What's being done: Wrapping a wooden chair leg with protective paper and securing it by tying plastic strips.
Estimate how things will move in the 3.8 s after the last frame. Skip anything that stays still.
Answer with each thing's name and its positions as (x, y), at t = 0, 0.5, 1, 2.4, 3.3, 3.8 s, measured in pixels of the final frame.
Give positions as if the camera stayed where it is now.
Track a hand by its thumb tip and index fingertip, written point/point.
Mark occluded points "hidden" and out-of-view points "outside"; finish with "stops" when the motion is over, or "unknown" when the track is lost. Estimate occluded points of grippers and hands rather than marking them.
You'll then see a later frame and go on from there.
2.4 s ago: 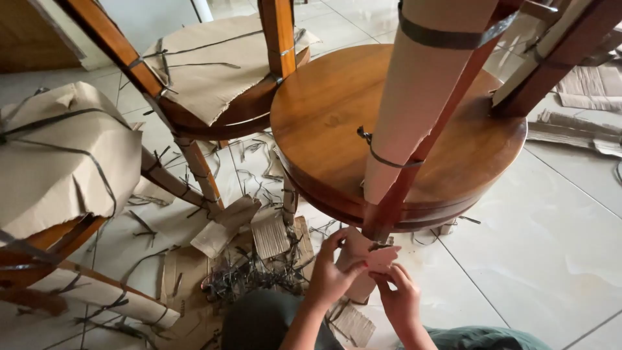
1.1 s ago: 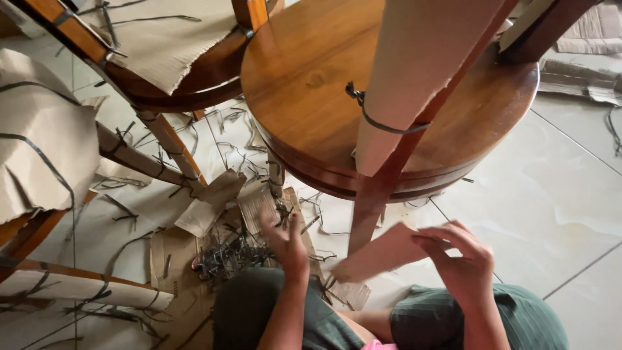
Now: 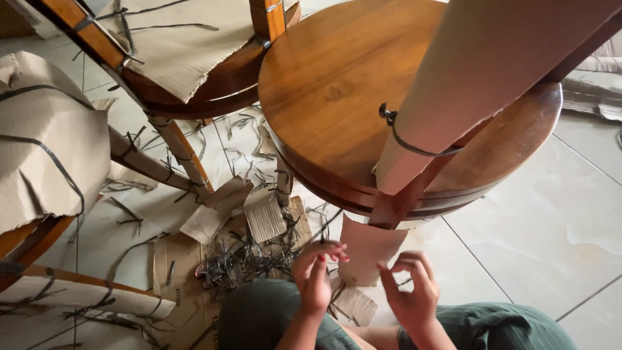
black plastic strip: (325, 227) (348, 270) (360, 262) (418, 256) (423, 256) (331, 254)
left hand: (322, 254)/(339, 251) (358, 287)/(372, 263) (326, 264)/(335, 241) (341, 224)/(351, 207) (328, 205)/(324, 197) (335, 216)/(338, 235)
right hand: (382, 263)/(395, 274) (366, 281)/(361, 276) (403, 283)/(399, 279) (404, 214)/(404, 225) (404, 214)/(403, 219) (397, 227)/(389, 219)

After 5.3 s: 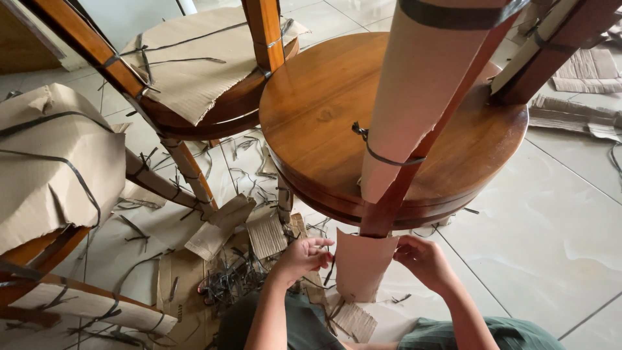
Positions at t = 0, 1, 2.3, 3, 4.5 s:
brown cardboard wrapping sheet: (362, 265) (362, 265) (369, 261) (376, 267) (375, 271)
black plastic strip: (331, 266) (330, 233) (372, 254) (391, 267) (388, 249)
left hand: (333, 258)/(332, 244) (333, 247)/(331, 251) (370, 277)/(376, 272) (372, 254)/(371, 255) (375, 258)/(380, 257)
right hand: (397, 257)/(392, 252) (383, 274)/(402, 261) (381, 262)/(375, 255) (408, 266)/(407, 265) (394, 258)/(405, 249)

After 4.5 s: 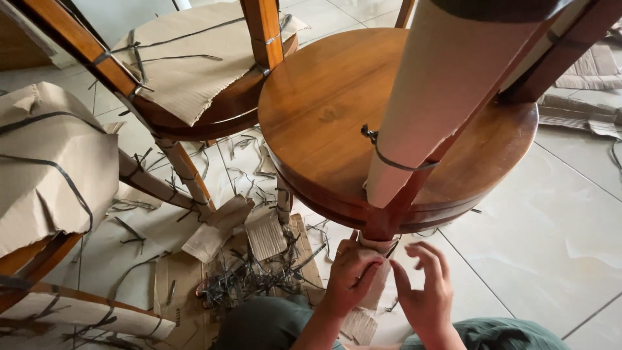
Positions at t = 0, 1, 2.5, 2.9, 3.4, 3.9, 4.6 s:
black plastic strip: (390, 252) (379, 258) (364, 258) (366, 255) (360, 250) (370, 249) (377, 256)
left hand: (377, 261)/(381, 260) (369, 265)/(375, 262) (348, 259)/(348, 255) (346, 240)/(346, 244) (336, 251)/(335, 245) (362, 254)/(360, 250) (370, 256)/(376, 257)
right hand: (396, 261)/(407, 252) (379, 269)/(384, 259) (384, 256)/(381, 259) (379, 277)/(376, 279) (383, 265)/(383, 263) (380, 266)/(382, 265) (369, 281)/(366, 283)

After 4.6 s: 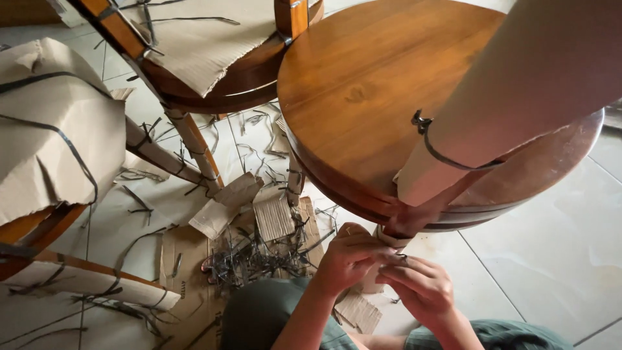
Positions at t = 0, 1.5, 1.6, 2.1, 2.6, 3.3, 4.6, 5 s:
black plastic strip: (395, 251) (380, 243) (381, 243) (381, 246) (380, 247) (382, 246) (392, 249) (392, 249)
black plastic strip: hidden hidden hidden hidden hidden hidden (310, 257) (313, 234)
left hand: (386, 250)/(393, 252) (378, 257)/(360, 241) (377, 256)/(359, 242) (376, 253)/(356, 229) (375, 252)/(364, 227) (360, 243)/(347, 232) (278, 240)/(282, 234) (276, 243)/(284, 236)
right hand: (385, 276)/(381, 277) (393, 260)/(387, 251) (391, 260)/(386, 249) (394, 253)/(386, 254) (390, 257)/(383, 255) (402, 248)/(409, 255) (325, 255)/(328, 253) (335, 256)/(339, 257)

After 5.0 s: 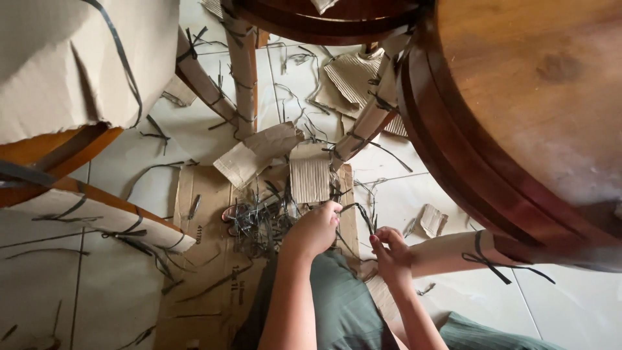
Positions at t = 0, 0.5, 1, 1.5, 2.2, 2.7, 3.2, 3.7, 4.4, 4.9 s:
black plastic strip: (362, 211) (337, 232) (348, 205) (347, 219) (418, 276) (512, 265) (459, 248) (458, 247) (452, 285) (452, 289)
left hand: (335, 219)/(339, 210) (328, 213)/(330, 208) (315, 204)/(319, 195) (337, 212)/(340, 231) (390, 245)/(396, 261) (423, 250)/(418, 238) (428, 240)/(425, 234) (417, 235)/(410, 239) (435, 285)/(451, 287) (444, 287)/(458, 284)
right hand: (372, 236)/(375, 238) (353, 236)/(361, 227) (359, 228)/(353, 227) (353, 230)/(346, 234) (447, 302)/(440, 302) (533, 302)/(530, 302) (467, 252)/(465, 244) (459, 250)/(456, 242) (454, 292)/(453, 289) (447, 298)/(442, 293)

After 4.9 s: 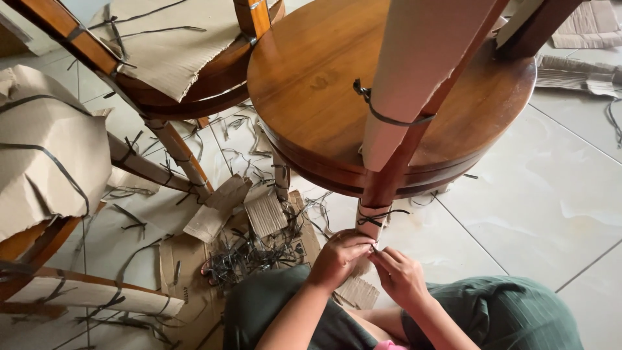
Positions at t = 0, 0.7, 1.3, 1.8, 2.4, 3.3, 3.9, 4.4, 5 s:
left hand: (365, 249)/(373, 243) (371, 248)/(372, 247) (369, 243)/(366, 247) (366, 248)/(363, 254) (369, 250)/(361, 252) (348, 246)/(355, 247) (365, 255)/(363, 254) (379, 250)/(369, 252) (370, 248)/(368, 250)
right hand: (375, 259)/(370, 256) (380, 247)/(374, 244) (383, 248)/(376, 247) (374, 243)/(372, 243) (375, 248)/(369, 243) (388, 254)/(381, 241) (381, 240)/(380, 239) (382, 232)/(382, 233) (387, 252)/(382, 250)

